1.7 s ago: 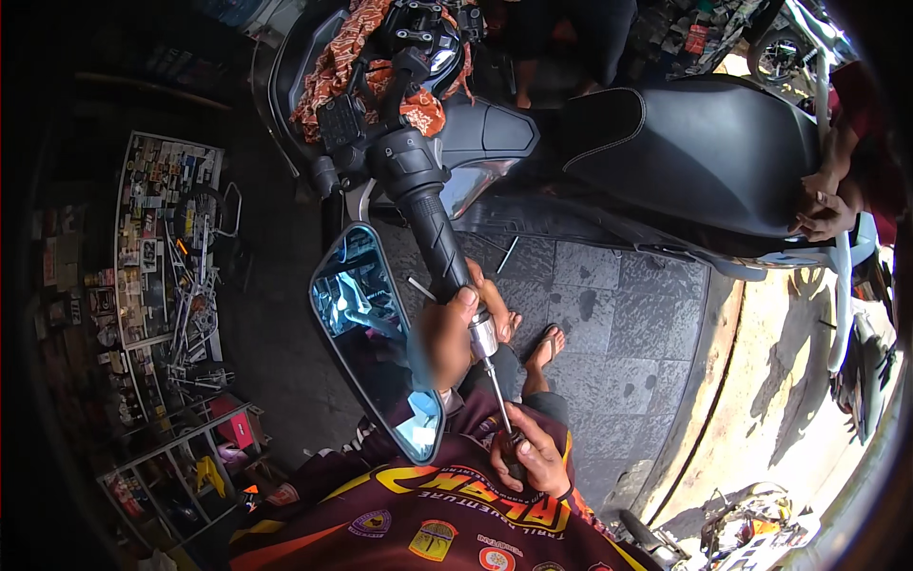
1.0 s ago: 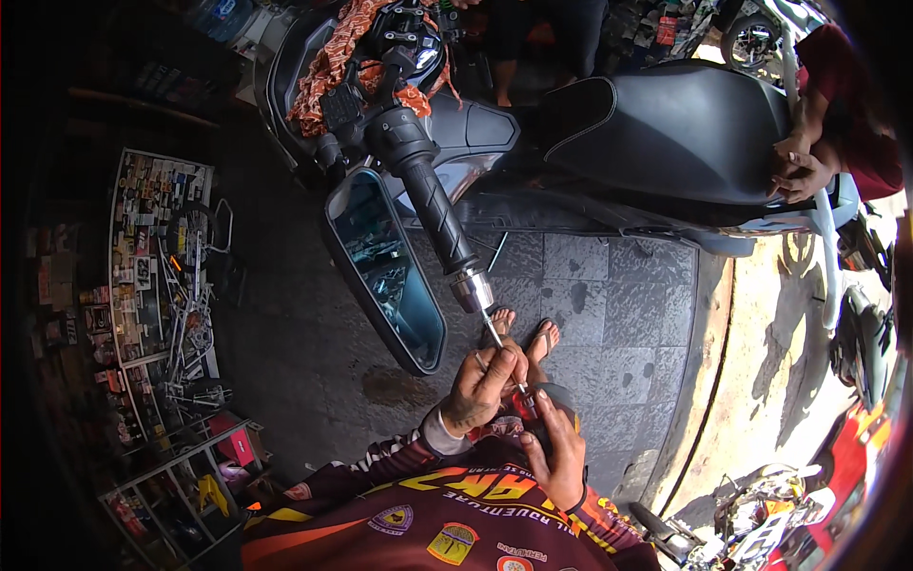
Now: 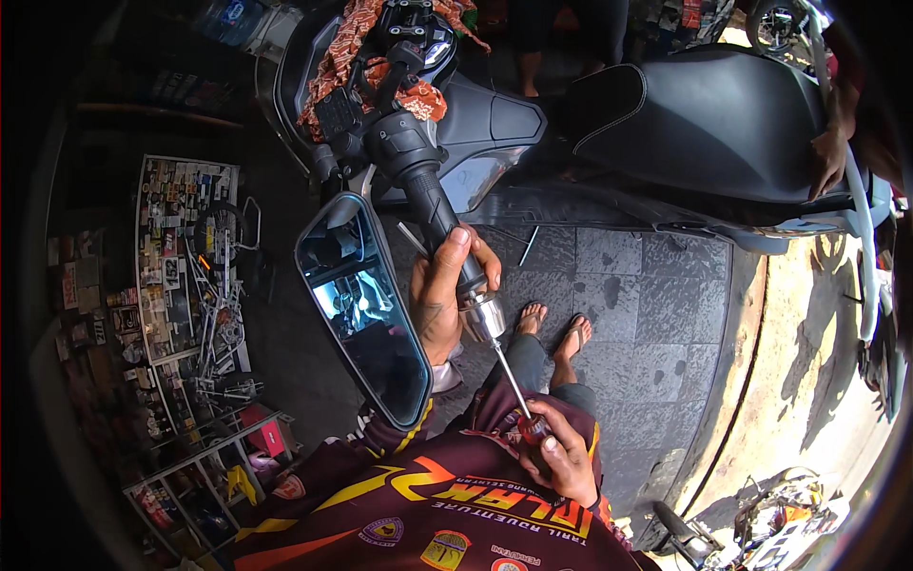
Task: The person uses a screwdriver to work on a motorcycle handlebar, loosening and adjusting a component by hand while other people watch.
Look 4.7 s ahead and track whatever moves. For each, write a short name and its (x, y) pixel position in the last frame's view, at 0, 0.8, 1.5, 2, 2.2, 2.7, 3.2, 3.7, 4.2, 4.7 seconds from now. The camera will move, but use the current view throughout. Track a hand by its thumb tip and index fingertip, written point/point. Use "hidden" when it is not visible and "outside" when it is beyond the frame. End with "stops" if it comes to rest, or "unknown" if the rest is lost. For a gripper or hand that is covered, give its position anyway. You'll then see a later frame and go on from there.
red-handled screwdriver: (522, 407) (529, 406) (502, 421) (525, 399) (517, 399) (514, 421) (544, 400) stops
L-shaped metal hex key: (421, 247) (407, 248) (394, 249) (399, 239) (401, 234) (407, 224) (441, 263) (476, 301) (513, 364) (468, 336)
chrome bar-end weight: (486, 317) (486, 317) (486, 317) (486, 317) (486, 317) (486, 317) (523, 314) (515, 302) stops
left hand: (446, 229)/(478, 241) (421, 295)/(483, 296) (418, 228)/(453, 234) (438, 200)/(462, 212) (450, 196)/(462, 207) (441, 209)/(460, 218) (462, 274)/(524, 264) (496, 306)/(528, 322) (542, 355)/(548, 380) (429, 280)/(493, 281)
right hand: (546, 437)/(527, 404) (523, 451)/(542, 411) (512, 472)/(512, 423) (521, 442)/(548, 405) (512, 441)/(525, 403) (524, 449)/(521, 417) (562, 422)/(539, 392) (557, 417)/(537, 390) (560, 418)/(554, 385) (549, 444)/(566, 407)

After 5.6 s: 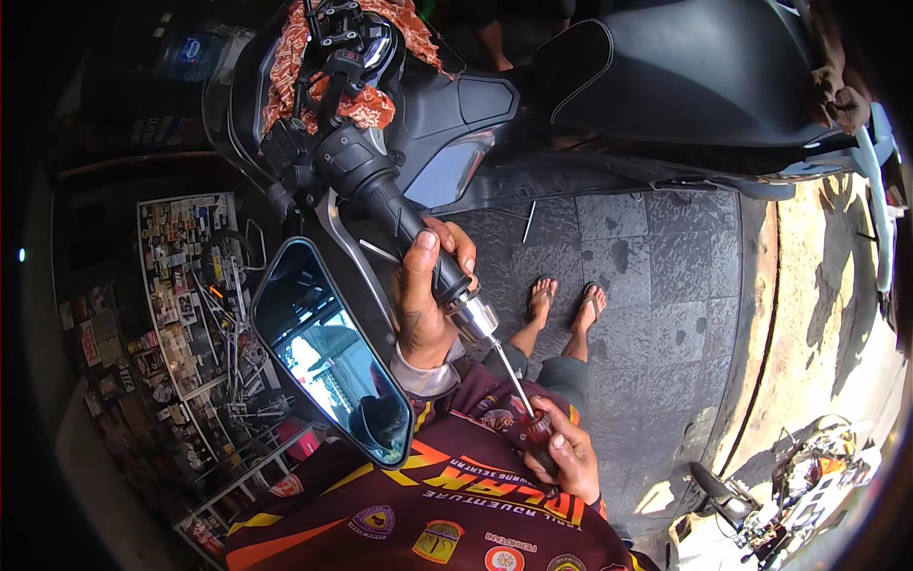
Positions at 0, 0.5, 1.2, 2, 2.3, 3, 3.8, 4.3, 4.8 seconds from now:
red-handled screwdriver: (526, 405) (545, 373) (544, 391) (543, 391) (539, 394) (525, 414) (537, 400) (551, 393) (541, 381)
L-shaped metal hex key: (391, 258) (408, 246) (395, 258) (384, 251) (380, 248) (377, 259) (470, 359) (479, 353) (445, 328)
left hand: (418, 236)/(441, 250) (439, 220)/(464, 234) (412, 244)/(455, 246) (464, 338)/(522, 340) (386, 233)/(436, 224) (416, 232)/(431, 243) (496, 342)/(521, 338) (505, 333)/(528, 357) (391, 286)/(451, 261)
right hand: (553, 435)/(529, 399) (557, 427)/(555, 390) (562, 415)/(544, 383) (552, 441)/(561, 402) (546, 442)/(554, 404) (559, 439)/(526, 413) (554, 424)/(538, 380) (556, 436)/(572, 387) (553, 432)/(553, 395)

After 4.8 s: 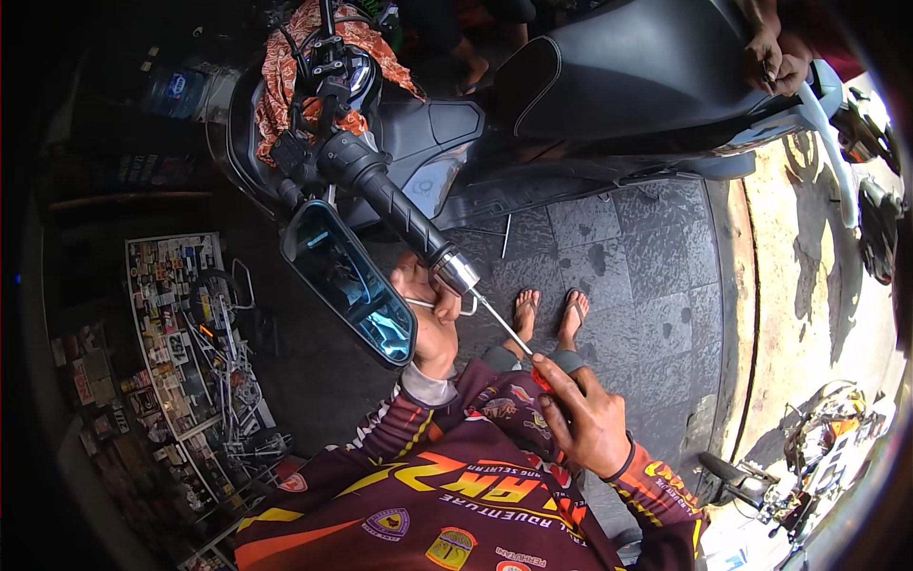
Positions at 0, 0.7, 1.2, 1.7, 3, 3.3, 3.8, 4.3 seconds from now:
red-handled screwdriver: (526, 350) (531, 376) (529, 365) (537, 351) (536, 350) (532, 347) (527, 357) (536, 354)
L-shaped metal hex key: (432, 305) (381, 245) (383, 239) (479, 311) (476, 322) (465, 327) (402, 246) (413, 257)
left hand: (382, 269)/(433, 246) (397, 213)/(425, 228) (402, 212)/(429, 225) (421, 235)/(470, 238) (487, 295)/(512, 312) (422, 282)/(465, 267) (423, 221)/(448, 237) (427, 212)/(451, 234)
right hand: (546, 400)/(539, 359) (548, 402)/(537, 371) (541, 389)/(523, 356) (542, 382)/(546, 337) (571, 412)/(563, 350) (568, 395)/(550, 352) (545, 391)/(530, 354) (552, 394)/(549, 348)

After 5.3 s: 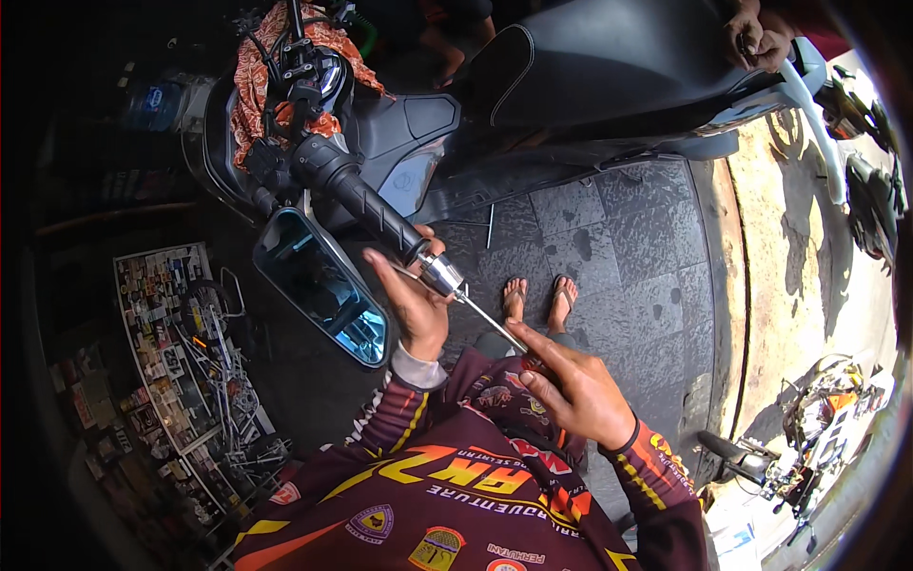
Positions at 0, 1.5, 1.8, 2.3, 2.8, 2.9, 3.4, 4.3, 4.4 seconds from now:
red-handled screwdriver: (518, 344) (525, 357) (516, 352) (524, 359) (513, 348) (511, 349) (507, 356) stops
L-shaped metal hex key: (415, 277) (441, 332) (451, 338) (437, 330) (430, 316) (454, 329) (397, 294) (488, 366) (434, 326)
chrome bar-end weight: (442, 276) (442, 276) (442, 276) (442, 276) (437, 276) (434, 276) (425, 268) (431, 288) (432, 290)
left hand: (375, 249)/(433, 238) (459, 306)/(484, 324) (458, 307)/(484, 325) (453, 302)/(485, 317) (439, 298)/(478, 289) (417, 292)/(462, 277) (398, 283)/(450, 272) (421, 292)/(466, 289) (436, 295)/(472, 294)
right hand: (529, 378)/(522, 317) (558, 407)/(554, 330) (557, 400)/(544, 355) (549, 410)/(549, 355) (563, 378)/(534, 351) (562, 383)/(532, 354) (544, 393)/(523, 353) (530, 395)/(521, 349) (535, 390)/(520, 351)

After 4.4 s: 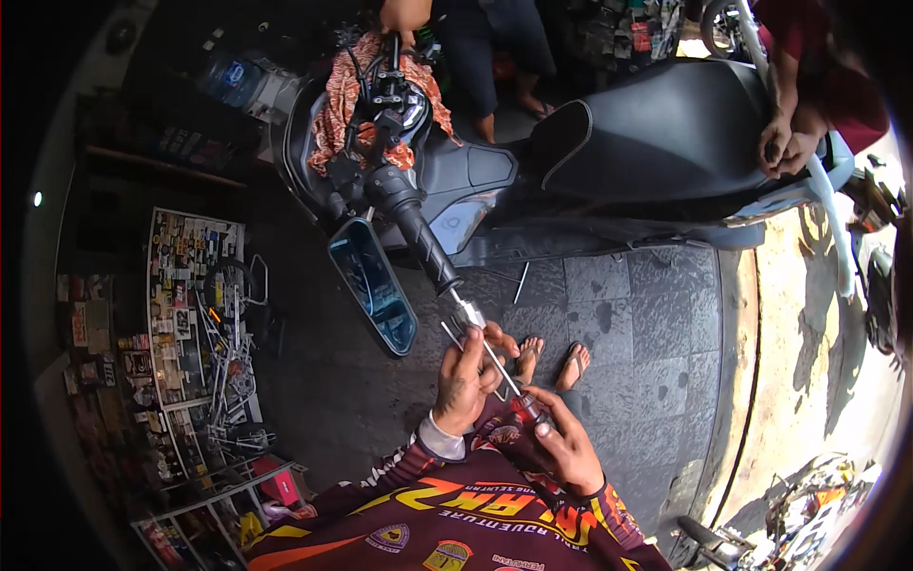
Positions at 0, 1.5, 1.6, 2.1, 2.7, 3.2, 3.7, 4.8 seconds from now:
red-handled screwdriver: (518, 393) (512, 396) (511, 395) (517, 387) (509, 392) (504, 409) (513, 388) (507, 406)
L-shaped metal hex key: (461, 350) hidden hidden hidden (407, 259) (400, 262) hidden (397, 255)
left hand: (469, 323)/(499, 331) (461, 346)/(504, 347) (498, 376)/(515, 391) (426, 309)/(467, 311) (422, 235)/(445, 254) (410, 243)/(443, 262) (501, 372)/(516, 391) (430, 236)/(439, 256)
right hand: (534, 424)/(528, 389) (534, 417)/(526, 399) (526, 413)/(530, 397) (520, 438)/(524, 396) (518, 433)/(520, 396) (525, 429)/(501, 408) (532, 418)/(541, 389) (519, 442)/(516, 409)

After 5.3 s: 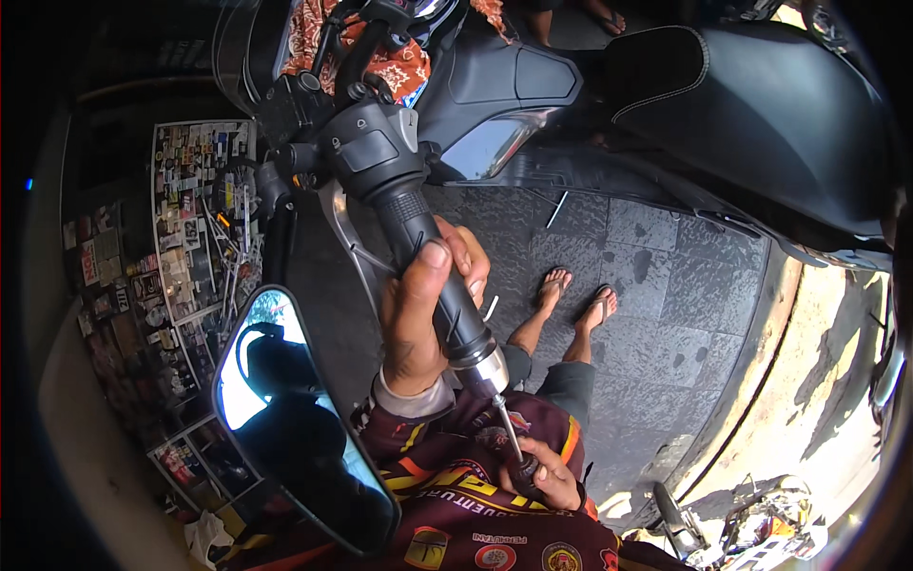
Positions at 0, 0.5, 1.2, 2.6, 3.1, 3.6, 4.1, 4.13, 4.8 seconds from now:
red-handled screwdriver: (515, 445) (530, 430) (524, 424) (523, 425) (524, 426) (511, 428) (485, 458) (482, 459) (507, 437)
L-shaped metal hex key: (387, 267) (493, 409) (392, 220) (493, 411) (468, 372) (461, 352) (450, 322) (447, 320) (458, 346)
left hand: (419, 248)/(459, 262) (528, 419)/(541, 432) (435, 197)/(456, 217) (518, 419)/(534, 427) (400, 285)/(466, 270) (421, 209)/(445, 229) (371, 241)/(409, 261) (367, 241)/(406, 262) (401, 277)/(470, 261)
right hand: (544, 473)/(507, 439) (547, 467)/(568, 428) (522, 469)/(536, 440) (538, 457)/(543, 431) (522, 468)/(537, 440) (510, 472)/(518, 441) (498, 494)/(488, 454) (499, 495)/(484, 456) (518, 470)/(506, 426)

